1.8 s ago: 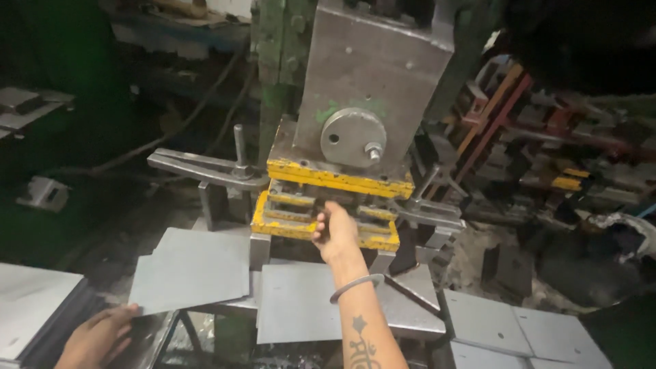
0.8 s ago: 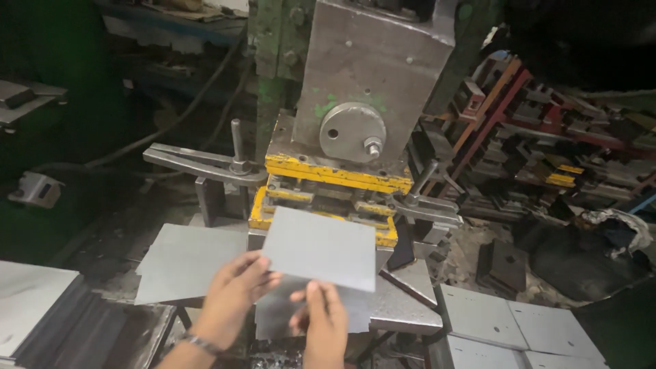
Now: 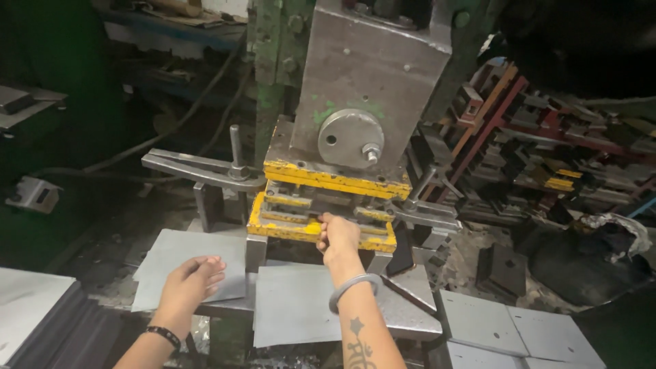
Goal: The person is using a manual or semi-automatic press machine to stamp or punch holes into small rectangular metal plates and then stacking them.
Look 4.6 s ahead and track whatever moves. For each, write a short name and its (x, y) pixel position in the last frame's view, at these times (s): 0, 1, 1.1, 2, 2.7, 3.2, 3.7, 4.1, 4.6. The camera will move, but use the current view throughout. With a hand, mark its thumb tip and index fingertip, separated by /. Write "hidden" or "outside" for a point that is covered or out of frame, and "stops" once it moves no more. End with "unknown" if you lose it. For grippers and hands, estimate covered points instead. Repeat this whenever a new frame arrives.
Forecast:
grey rectangular metal plate: (328, 215) (331, 210) (332, 213) (317, 313) (318, 295) (311, 302) stops
grey rectangular metal plate: (189, 266) (189, 266) (189, 266) (189, 266) (189, 266) (201, 266) (237, 255) (327, 253) (333, 232)
left hand: (211, 261)/(218, 259) (217, 319)/(209, 268) (216, 321)/(209, 269) (330, 282)/(323, 263) (329, 289)/(321, 257) (156, 288)/(141, 298) (173, 282)/(185, 281) (287, 260)/(292, 263) (253, 244)/(263, 242)
right hand: (326, 214)/(322, 217) (329, 203)/(331, 206) (332, 209)/(332, 213) (310, 343)/(292, 343) (310, 331)/(290, 336) unknown

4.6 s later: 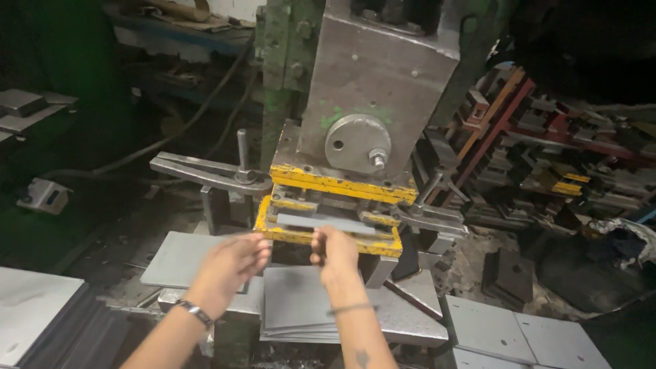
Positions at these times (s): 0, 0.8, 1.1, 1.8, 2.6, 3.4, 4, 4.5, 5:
grey rectangular metal plate: (326, 222) (330, 214) (332, 216) (329, 216) (309, 294) stops
grey rectangular metal plate: (191, 260) (191, 260) (203, 255) (184, 289) (317, 257) (327, 214) stops
left hand: (251, 240)/(260, 238) (153, 277)/(130, 285) (144, 297)/(133, 303) (112, 328)/(123, 332) (237, 275)/(248, 275) (192, 252)/(203, 252) (155, 279)/(133, 300) (144, 294)/(137, 305) (146, 298)/(140, 310)
right hand: (325, 226)/(320, 229) (328, 215)/(322, 225) (328, 215)/(321, 223) (331, 222)/(331, 226) (310, 320)/(305, 317) (323, 216)/(322, 220) (330, 217)/(327, 224) (330, 216)/(326, 223) (329, 219)/(331, 219)

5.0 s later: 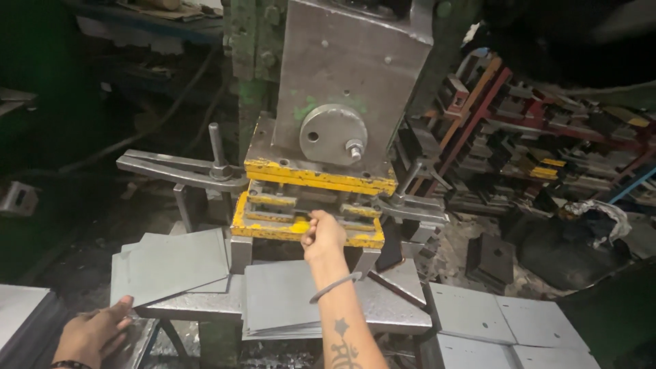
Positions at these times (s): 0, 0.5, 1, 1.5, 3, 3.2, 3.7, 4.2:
grey rectangular metal plate: (314, 212) (312, 238) (302, 290) (289, 294) stops
grey rectangular metal plate: (176, 266) (175, 265) (162, 260) (313, 241) (319, 211) (318, 213) (315, 208) (311, 244)
grey rectangular metal plate: hidden hidden hidden (183, 259) (163, 267) (158, 269) (140, 293) (127, 297)
left hand: (129, 302)/(124, 313) (119, 302)/(126, 312) (97, 299)/(108, 302) (258, 254)/(271, 259) (106, 297)/(120, 306) (95, 305)/(105, 312) (83, 328)/(91, 339) (64, 337)/(72, 339)
right hand: (314, 213)/(316, 214) (318, 267)/(318, 275) (307, 314)/(303, 329) (319, 273)/(310, 276) (319, 211)/(310, 218) (319, 212)/(311, 218) (315, 195)/(317, 196) (318, 273)/(318, 280)

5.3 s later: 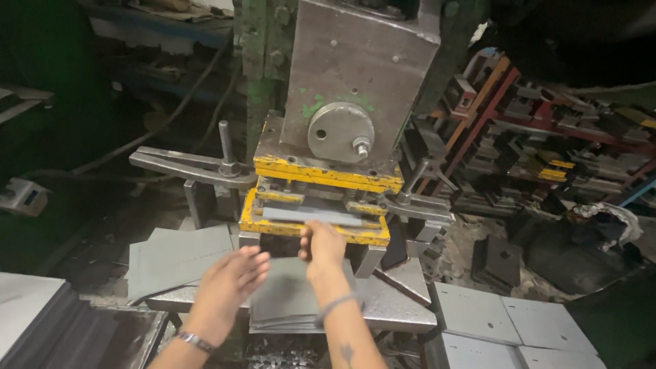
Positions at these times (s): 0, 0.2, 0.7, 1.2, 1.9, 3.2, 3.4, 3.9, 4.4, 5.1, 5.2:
grey rectangular metal plate: (313, 216) (316, 213) (315, 209) (316, 209) (314, 210) (314, 208) (308, 222) (284, 297) stops
grey rectangular metal plate: (180, 260) (180, 260) (180, 260) (169, 258) (172, 255) (162, 275) (153, 287) (248, 267) (308, 218) (312, 211) (313, 211)
left hand: (242, 251)/(255, 252) (186, 277)/(197, 276) (130, 291)/(114, 304) (109, 294)/(111, 301) (221, 326)/(214, 283) (99, 298)/(103, 305) (86, 312)/(91, 318) (174, 284)/(187, 285) (251, 237)/(258, 234) (116, 294)/(110, 290) (113, 301)/(105, 302)
right hand: (311, 222)/(308, 225) (309, 211)/(306, 215) (316, 208)/(309, 216) (317, 209)/(310, 216) (316, 209)/(311, 216) (317, 205)/(314, 211) (318, 234)/(315, 241) (307, 322)/(304, 339) (308, 228)/(302, 233) (311, 208)/(306, 217) (312, 209)/(306, 219)

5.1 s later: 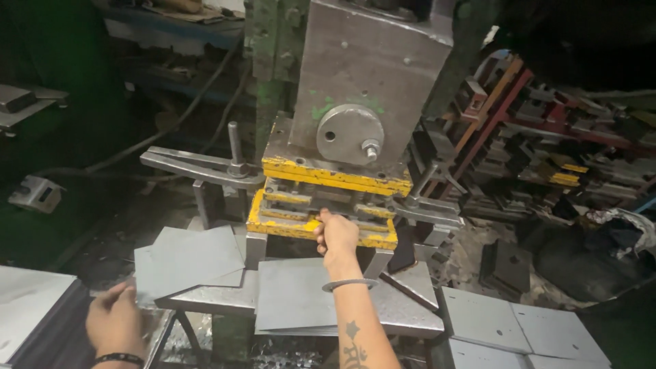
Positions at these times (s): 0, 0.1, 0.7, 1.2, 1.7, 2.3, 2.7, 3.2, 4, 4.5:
grey rectangular metal plate: (326, 212) (327, 212) (330, 212) (323, 252) (293, 297) stops
grey rectangular metal plate: (187, 262) (187, 262) (186, 264) (178, 273) (264, 254) (319, 220) (321, 215) (324, 213) (329, 210) (326, 265)
grey rectangular metal plate: hidden hidden hidden hidden (183, 257) (183, 257) (183, 257) (194, 256) (187, 270) (165, 274)
left hand: (133, 289)/(127, 286) (130, 297)/(122, 297) (133, 295)/(140, 297) (123, 309)/(129, 310) (194, 278)/(206, 277) (251, 247)/(261, 244) (188, 256)/(195, 255) (185, 293)/(154, 270) (139, 306)/(141, 311) (101, 309)/(112, 310)
right hand: (324, 209)/(318, 218) (325, 210)/(319, 220) (327, 210)/(329, 213) (323, 287)/(324, 294) (309, 316)/(305, 323) (318, 225)/(317, 229) (318, 214)/(318, 217) (324, 212)/(317, 221) (328, 209)/(324, 207) (329, 296)/(325, 307)

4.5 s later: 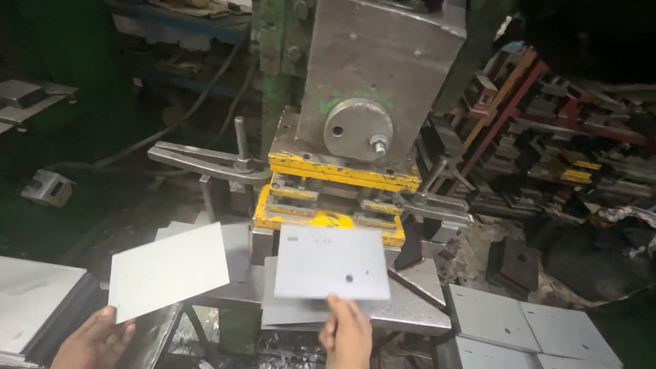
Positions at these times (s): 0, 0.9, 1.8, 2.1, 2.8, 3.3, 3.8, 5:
grey rectangular metal plate: (331, 263) (304, 287) (304, 287) (304, 287) (304, 287) hidden hidden hidden
grey rectangular metal plate: (169, 272) (331, 214) (329, 206) (332, 205) (328, 222) (321, 288) (300, 291) (300, 291)
grey rectangular metal plate: hidden (196, 253) (196, 253) (196, 255) (175, 271) (228, 248) (322, 223) (330, 209)
grey rectangular metal plate: hidden hidden hidden hidden (177, 250) (177, 250) (177, 250) (193, 261)
left hand: (107, 306)/(118, 307) (249, 231)/(262, 233) (184, 301)/(151, 281) (169, 293)/(139, 283) (122, 306)/(130, 309) (158, 281)/(170, 279) (262, 237)/(277, 238) (172, 300)/(144, 285)
right hand: (334, 295)/(330, 305) (321, 217)/(318, 219) (327, 206)/(321, 215) (328, 206)/(321, 213) (335, 236)/(337, 245) (324, 321)/(317, 338) (326, 236)/(322, 241) (329, 208)/(324, 213)

